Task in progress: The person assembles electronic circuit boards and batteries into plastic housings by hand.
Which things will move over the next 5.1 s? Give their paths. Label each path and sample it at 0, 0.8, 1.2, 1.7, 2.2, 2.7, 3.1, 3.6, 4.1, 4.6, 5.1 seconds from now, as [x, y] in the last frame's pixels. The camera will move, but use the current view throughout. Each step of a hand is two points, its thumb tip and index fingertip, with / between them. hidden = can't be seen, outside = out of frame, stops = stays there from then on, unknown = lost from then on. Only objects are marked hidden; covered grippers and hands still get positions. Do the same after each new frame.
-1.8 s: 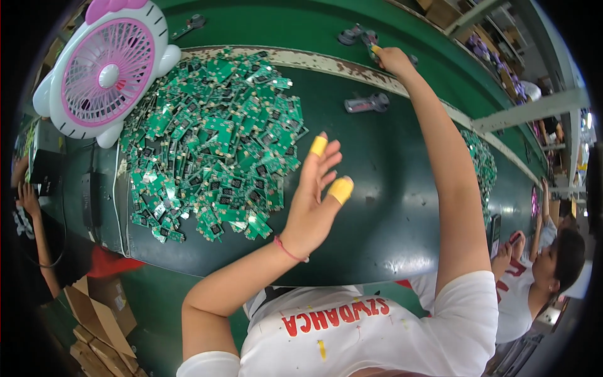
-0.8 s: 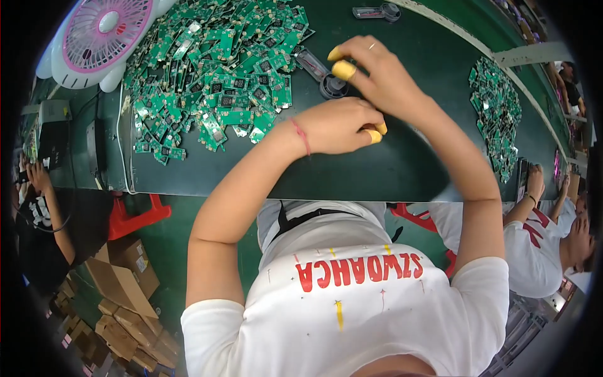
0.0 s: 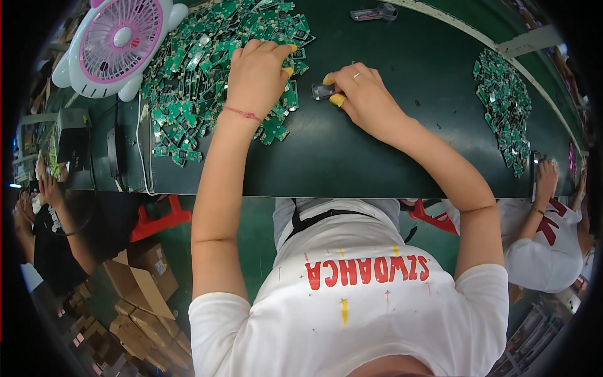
gray plastic fan housing: [327, 91] [373, 116] [388, 119] [396, 128] [395, 126] [399, 129] [390, 98] [375, 97] [371, 89] [365, 76] [364, 74]
green circuit board: hidden [325, 40] [377, 64] [382, 75] [379, 72] [380, 74] [381, 52] [382, 51] [390, 85] [374, 93] [368, 91]
left hand: [279, 67]/[289, 50] [331, 67]/[312, 10] [361, 74]/[379, 56] [352, 79]/[385, 57] [358, 84]/[383, 61] [356, 78]/[384, 62] [366, 72]/[354, 29] [365, 67]/[375, 53] [367, 75]/[369, 46] [356, 65]/[354, 33] [354, 63]/[354, 30]
right hand: [340, 99]/[330, 87] [375, 90]/[363, 82] [391, 83]/[375, 80] [395, 89]/[383, 94] [390, 87]/[375, 87] [392, 88]/[375, 86] [392, 78]/[384, 71] [402, 67]/[389, 55] [395, 90]/[386, 66] [379, 88]/[373, 66] [376, 87]/[371, 66]

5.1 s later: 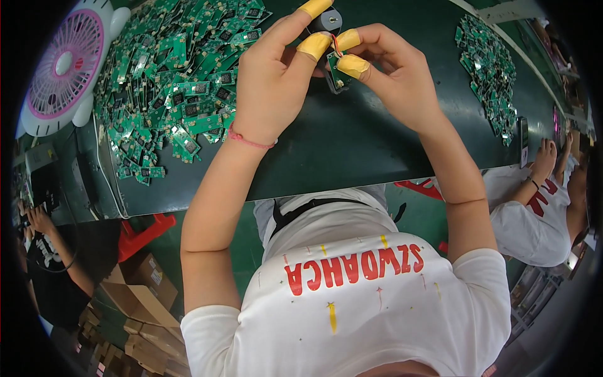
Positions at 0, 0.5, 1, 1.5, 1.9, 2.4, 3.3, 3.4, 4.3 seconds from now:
gray plastic fan housing: [331, 49] [325, 47] [331, 54] [322, 34] [313, 31] outside hidden hidden hidden
green circuit board: [338, 70] [333, 68] [340, 76] [332, 58] [323, 60] outside hidden hidden hidden
gray plastic fan housing: hidden hidden hidden hidden hidden outside outside [328, 38] [363, 70]
left hand: [317, 38]/outside [311, 33]/outside [313, 36]/[316, 6] [311, 32]/outside [313, 37]/outside [306, 45]/[247, 11] [315, 62]/[317, 51] [281, 33]/[282, 23] [314, 37]/[303, 3]
right hand: [348, 64]/[339, 40] [343, 61]/[336, 37] [345, 69]/[340, 48] [336, 57]/[335, 43] [323, 59]/[311, 56] outside [348, 5]/outside [355, 48]/[346, 38] [364, 48]/[350, 46]

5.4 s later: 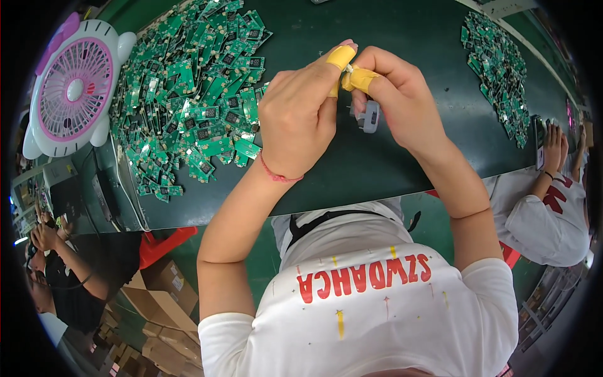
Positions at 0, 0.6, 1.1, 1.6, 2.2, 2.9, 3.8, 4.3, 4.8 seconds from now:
gray plastic fan housing: [369, 116] [357, 98] [332, 119] [318, 96] [297, 78] outside outside outside outside
green circuit board: [345, 69] [335, 59] [288, 89] [317, 116] [297, 115] outside outside outside outside
gray plastic fan housing: hidden hidden hidden hidden hidden outside [395, 25] [358, 93] [365, 107]
left hand: [323, 86]/[342, 64] [326, 59]/[293, 14] [335, 71]/[354, 50] [334, 64]/[324, 33] [308, 54]/[298, 20] [338, 73]/[285, 28] [382, 117]/[368, 67] [253, 43]/[263, 29] [241, 23]/[250, 4]
right hand: [357, 78]/[349, 86] [360, 71]/[360, 61] [363, 88]/[353, 63] [375, 64]/[372, 42] [342, 78]/[333, 54] outside outside [376, 95]/[363, 88] [374, 94]/[367, 86]

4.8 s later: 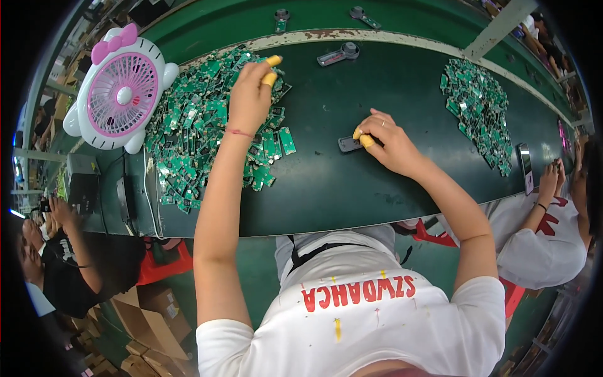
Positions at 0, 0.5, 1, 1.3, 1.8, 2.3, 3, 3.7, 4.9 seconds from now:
gray plastic fan housing: [353, 143] [329, 132] [338, 139] [335, 141] [343, 136] [359, 138] [358, 136] [327, 126] [323, 121]
green circuit board: hidden [309, 95] [326, 107] [335, 109] [339, 111] [344, 121] [347, 119] [351, 91] [348, 128]
left hand: [268, 76]/[276, 62] [305, 102]/[312, 85] [324, 120]/[329, 103] [327, 121]/[334, 105] [329, 121]/[339, 101] [326, 125]/[348, 105] [327, 126]/[348, 101] [322, 106]/[330, 94] [326, 117]/[318, 86]
right hand: [366, 138]/[360, 132] [335, 116]/[330, 111] [347, 121]/[335, 118] [348, 122]/[339, 120] [348, 112]/[341, 129] [358, 117]/[358, 135] [357, 111]/[354, 134] [355, 101]/[361, 87] [348, 119]/[341, 110]

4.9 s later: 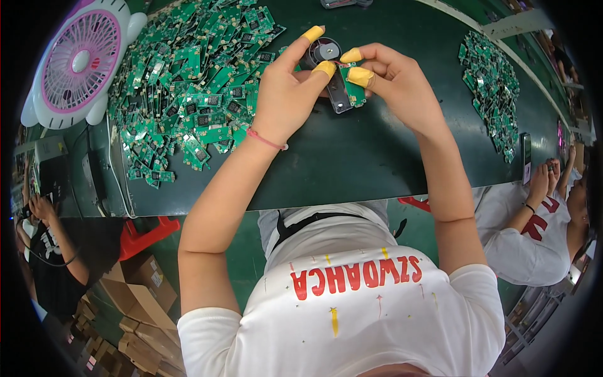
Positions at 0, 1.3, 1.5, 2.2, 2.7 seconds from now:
gray plastic fan housing: [333, 77] [327, 67] [327, 56] outside hidden
green circuit board: [353, 86] [333, 84] [334, 73] outside hidden
left hand: [328, 71]/[320, 32] [314, 61]/[318, 27] [316, 53]/[316, 16] [377, 129]/[377, 82] [371, 132]/[380, 101]
right hand: [355, 75]/[347, 63] [339, 84]/[334, 62] [334, 79]/[338, 60] outside [356, 11]/[349, 1]

